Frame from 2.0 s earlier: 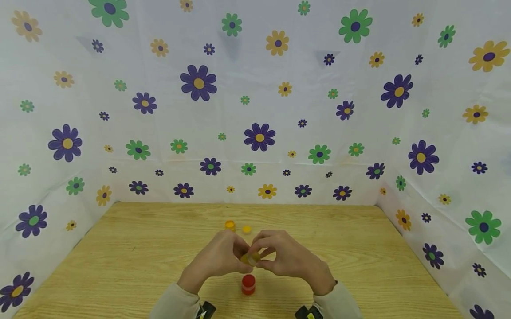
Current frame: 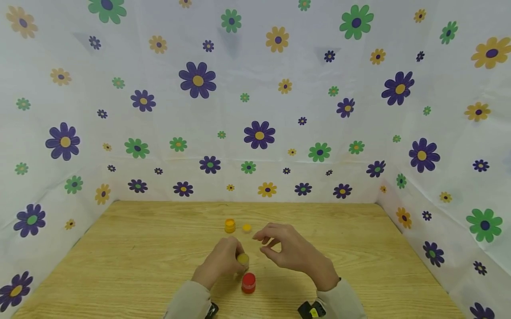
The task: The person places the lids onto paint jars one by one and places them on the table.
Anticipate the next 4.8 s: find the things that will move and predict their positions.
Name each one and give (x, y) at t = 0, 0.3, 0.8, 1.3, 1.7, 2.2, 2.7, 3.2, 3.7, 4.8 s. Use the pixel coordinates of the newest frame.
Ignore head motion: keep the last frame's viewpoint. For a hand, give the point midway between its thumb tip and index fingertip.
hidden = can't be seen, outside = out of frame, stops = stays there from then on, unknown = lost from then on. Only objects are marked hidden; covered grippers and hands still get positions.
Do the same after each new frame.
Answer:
yellow paint jar: (230, 226) (230, 226) (230, 226) (229, 225) (228, 226) (219, 222) (216, 234) (218, 240) (228, 243) (242, 248)
yellow jar lid: (247, 228) (247, 228) (247, 228) (247, 228) (247, 228) (247, 228) (247, 228) (249, 234) (258, 234) (267, 240)
left hand: (238, 256) (231, 240) (219, 222) (224, 223) (224, 224) (216, 222) (214, 233) (216, 238) (224, 242) (239, 246)
right hand: (249, 240) (250, 238) (253, 238) (255, 237) (255, 237) (252, 237) (241, 228) (240, 233) (246, 234) (254, 239)

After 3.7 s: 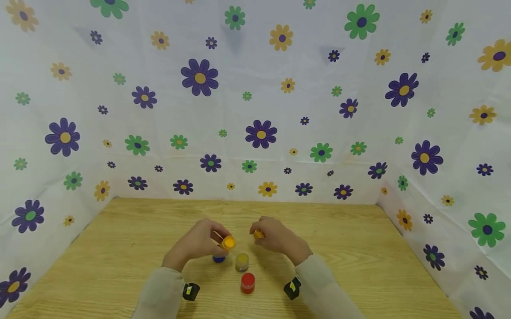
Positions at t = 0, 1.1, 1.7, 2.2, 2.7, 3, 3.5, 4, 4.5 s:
yellow paint jar: (228, 243) (243, 247) (246, 248) (246, 252) stops
yellow jar lid: (259, 234) (268, 241) (264, 240) (254, 246) stops
left hand: (224, 241) (239, 246) (241, 247) (242, 248) stops
right hand: (246, 233) (254, 239) (251, 237) (244, 242) stops

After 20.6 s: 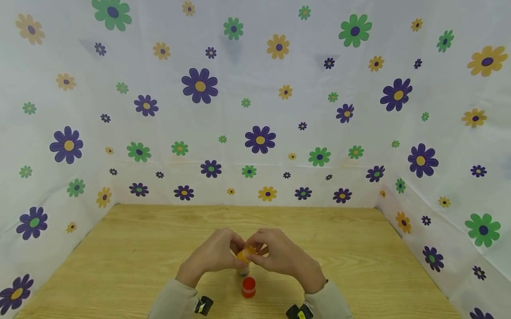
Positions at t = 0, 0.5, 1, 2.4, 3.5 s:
yellow paint jar: (243, 256) (243, 255) (242, 255) (251, 236) (250, 247)
yellow jar lid: (250, 251) (249, 250) (250, 251) (254, 233) (253, 242)
left hand: (242, 255) (242, 253) (241, 253) (246, 235) (243, 240)
right hand: (239, 247) (238, 246) (238, 249) (261, 229) (259, 232)

